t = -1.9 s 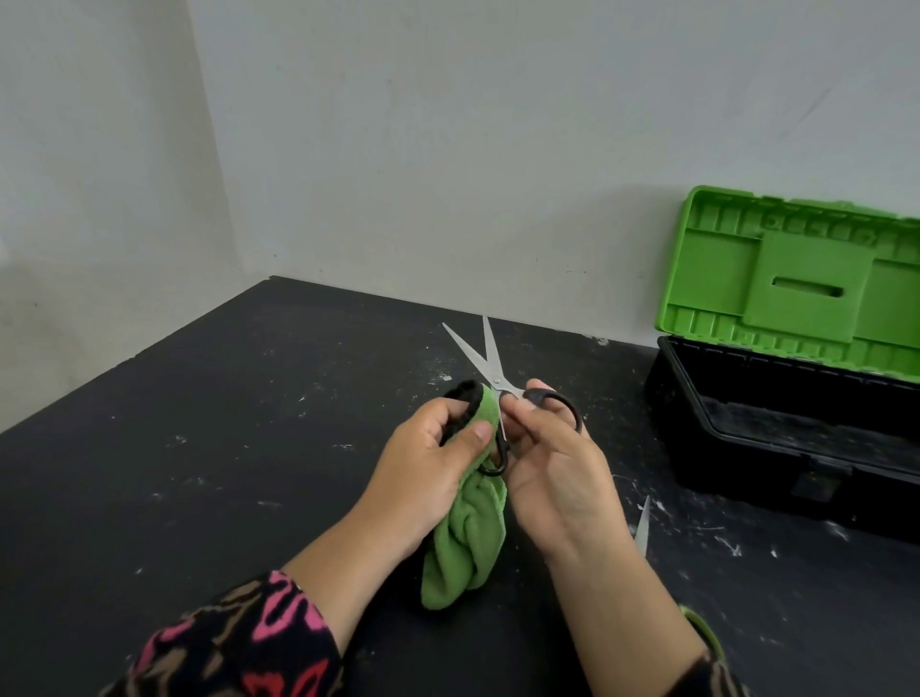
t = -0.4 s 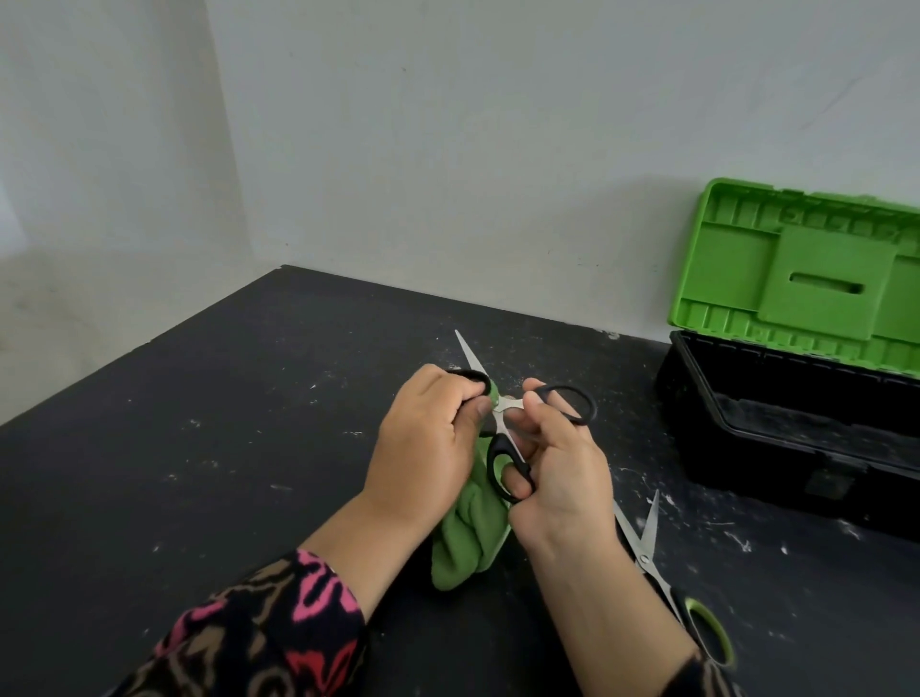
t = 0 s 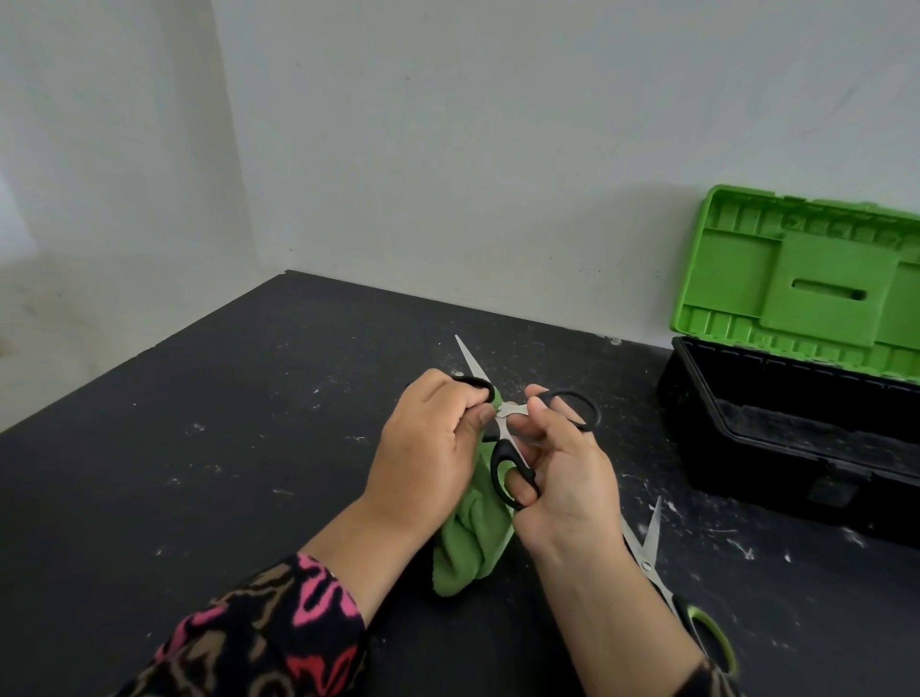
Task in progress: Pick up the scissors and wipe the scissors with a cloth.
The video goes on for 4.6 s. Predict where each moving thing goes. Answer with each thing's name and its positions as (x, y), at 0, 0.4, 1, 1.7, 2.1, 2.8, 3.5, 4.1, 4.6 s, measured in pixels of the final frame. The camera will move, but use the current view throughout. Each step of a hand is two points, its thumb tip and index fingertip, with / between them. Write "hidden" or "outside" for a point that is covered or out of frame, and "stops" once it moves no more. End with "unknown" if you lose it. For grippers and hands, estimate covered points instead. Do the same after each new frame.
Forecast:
green cloth with black trim: (470, 503) (457, 482) (443, 498) (441, 500) (445, 498) (456, 490) (445, 496) (434, 497) (435, 496)
left hand: (481, 397)/(483, 393) (445, 381)/(445, 380) (507, 411)/(505, 400) (498, 409)/(497, 412) (491, 405)/(487, 408) (462, 392)/(458, 398) (497, 407)/(495, 407) (498, 419)/(495, 426) (492, 407)/(491, 415)

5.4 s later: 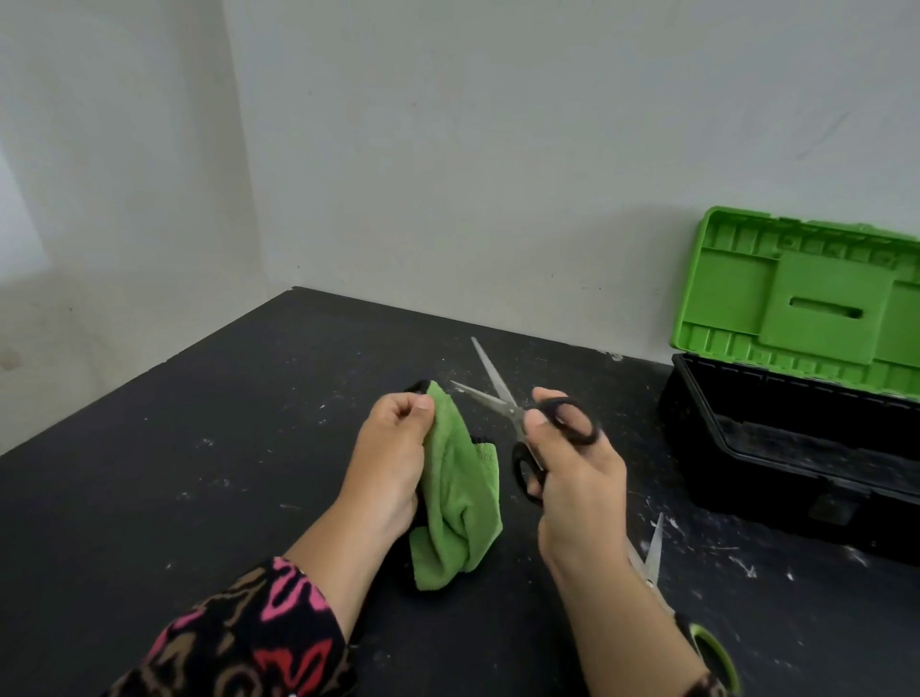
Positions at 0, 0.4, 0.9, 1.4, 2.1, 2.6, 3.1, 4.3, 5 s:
black-handled scissors: (517, 414) (475, 417) (486, 412) (498, 416) (539, 413) (513, 424) (501, 429) (514, 431) (521, 432)
green cloth with black trim: (456, 489) (452, 503) (461, 501) (461, 506) (459, 493) (446, 503) (461, 509) (461, 512) (448, 514)
left hand: (423, 397)/(434, 406) (475, 418)/(471, 398) (481, 439)/(479, 395) (491, 439)/(488, 401) (447, 409)/(451, 399) (507, 431)/(508, 406) (466, 420)/(463, 420) (475, 416)/(474, 423) (503, 428)/(505, 428)
right hand: (527, 417)/(534, 395) (503, 455)/(463, 428) (526, 436)/(512, 431) (516, 414)/(490, 428) (562, 401)/(537, 400) (531, 414)/(513, 412) (521, 413)/(501, 414) (537, 408)/(512, 409) (543, 408)/(521, 413)

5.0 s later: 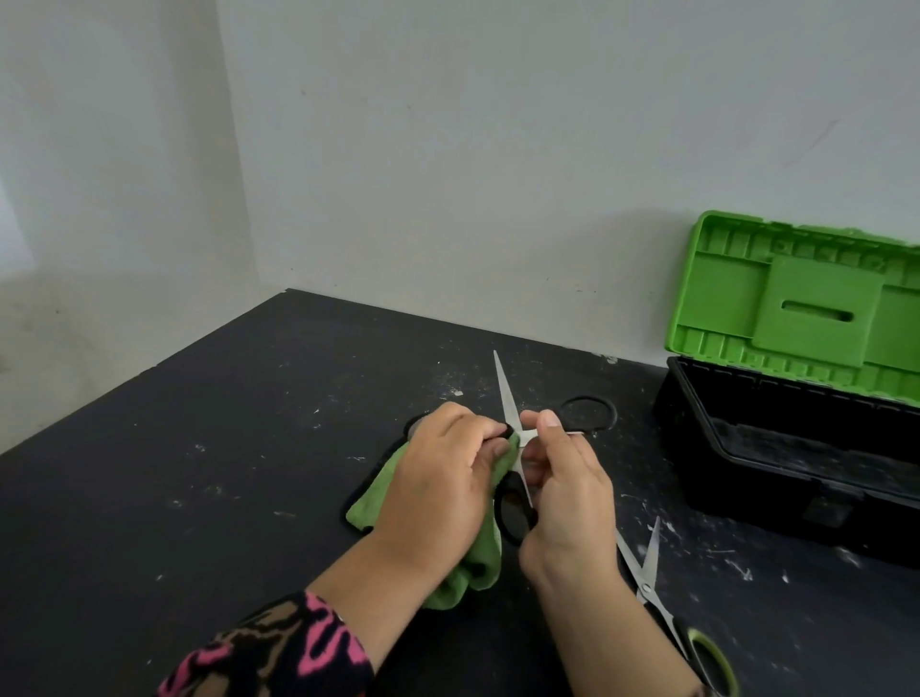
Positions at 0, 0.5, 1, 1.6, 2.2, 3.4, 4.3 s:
black-handled scissors: (519, 437) (527, 437) (550, 432) (505, 445) (543, 462) (523, 474) (511, 451)
green cloth with black trim: (446, 520) (447, 522) (450, 501) (459, 520) (442, 495) (434, 534) (434, 527)
left hand: (500, 433)/(502, 433) (491, 427)/(492, 430) (422, 396)/(430, 394) (486, 426)/(487, 430) (404, 386)/(411, 380) (473, 437)/(472, 452) (500, 449)/(500, 462)
right hand: (541, 413)/(519, 418) (554, 410)/(527, 415) (575, 404)/(550, 407) (526, 420)/(498, 424) (550, 425)/(538, 443) (530, 435)/(523, 447) (526, 417)/(524, 449)

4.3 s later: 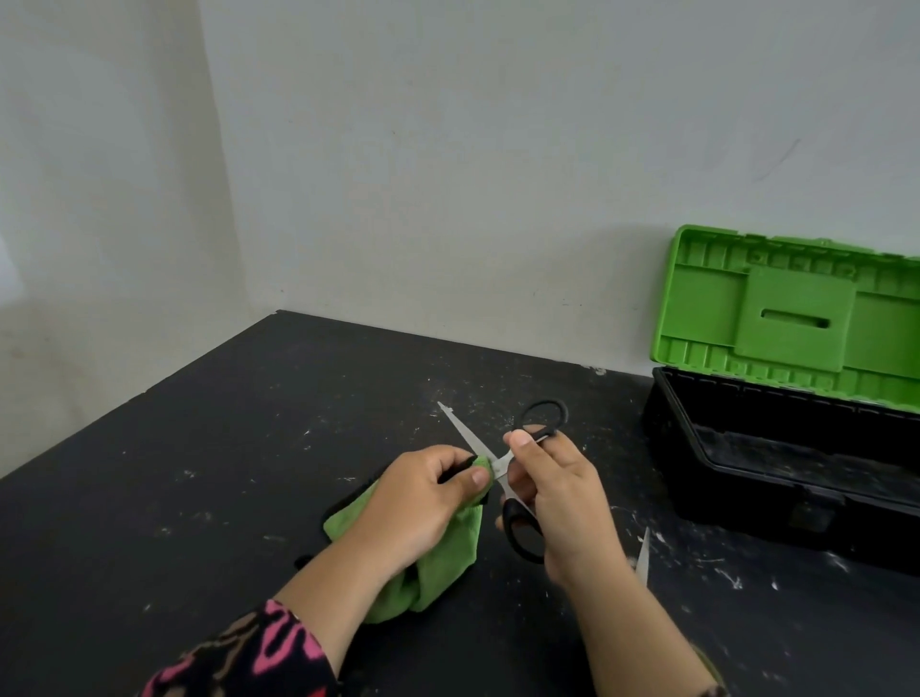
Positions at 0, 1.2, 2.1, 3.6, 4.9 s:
black-handled scissors: (499, 467) (516, 426) (443, 434) (459, 461) (468, 467)
green cloth with black trim: (424, 546) (433, 528) (454, 519) (496, 513) (473, 539)
left hand: (488, 465)/(489, 478) (432, 431)/(425, 426) (445, 436)/(449, 466) (463, 463)/(451, 486) (469, 480)/(465, 501)
right hand: (512, 433)/(511, 465) (572, 428)/(566, 431) (503, 454)/(506, 466) (560, 422)/(541, 437) (477, 459)/(469, 447)

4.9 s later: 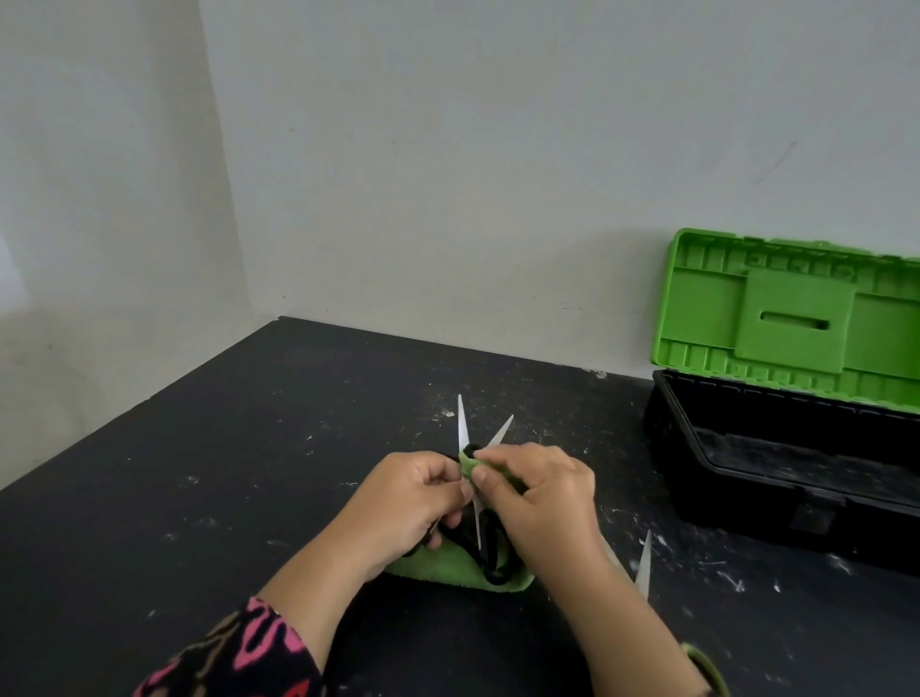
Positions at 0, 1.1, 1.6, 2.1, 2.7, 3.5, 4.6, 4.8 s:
black-handled scissors: (469, 471) (460, 474) (464, 483) (472, 492) (460, 476) (470, 463) (468, 467) (448, 455)
green cloth with black trim: (474, 543) (473, 543) (474, 545) (481, 542) (472, 539) (472, 537) (502, 530) (470, 541)
left hand: (470, 484)/(466, 506) (462, 451)/(468, 489) (464, 461)/(458, 506) (468, 468)/(454, 512) (454, 454)/(444, 499) (466, 463)/(476, 465) (461, 484)/(487, 447) (435, 449)/(462, 430)
right hand: (477, 463)/(470, 451) (474, 485)/(469, 458) (474, 474)/(469, 447) (498, 456)/(490, 450) (477, 464)/(476, 440) (466, 473)/(454, 457) (557, 435)/(551, 427) (487, 452)/(482, 458)

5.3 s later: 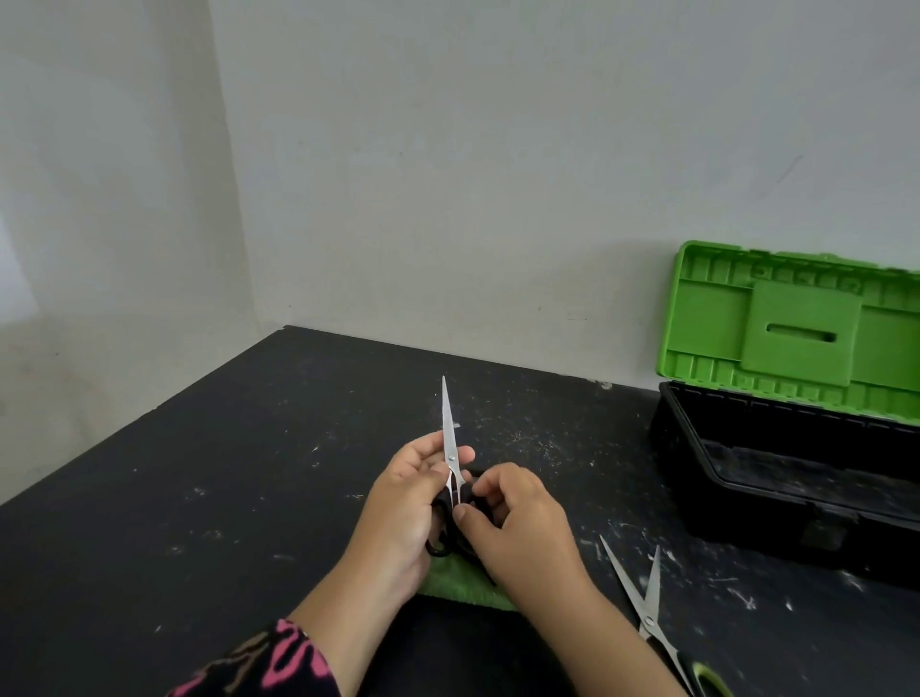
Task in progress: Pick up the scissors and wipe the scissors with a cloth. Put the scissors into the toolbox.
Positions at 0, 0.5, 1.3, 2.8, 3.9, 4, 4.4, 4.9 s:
black-handled scissors: (453, 464) (472, 453) (714, 528) hidden hidden hidden hidden hidden
green cloth with black trim: (469, 569) (469, 569) (469, 569) (469, 569) (469, 569) (469, 569) (503, 544) (524, 543)
green-and-black-handled scissors: (648, 624) (648, 624) (648, 624) (648, 624) (533, 505) (492, 484) (462, 479) (498, 523)
left hand: (445, 468)/(460, 435) (462, 466)/(492, 453) (591, 509)/(600, 469) (582, 518)/(580, 500) (539, 507)/(543, 534) (494, 485)/(501, 501) (469, 482)/(476, 497) (502, 527)/(507, 538)
right hand: (457, 503)/(473, 490) (484, 500)/(490, 473) (695, 565)/(715, 531) (841, 460)/(807, 456) (548, 530)/(558, 525) (558, 498)/(552, 475) (563, 501)/(560, 496) (553, 498)/(567, 503)

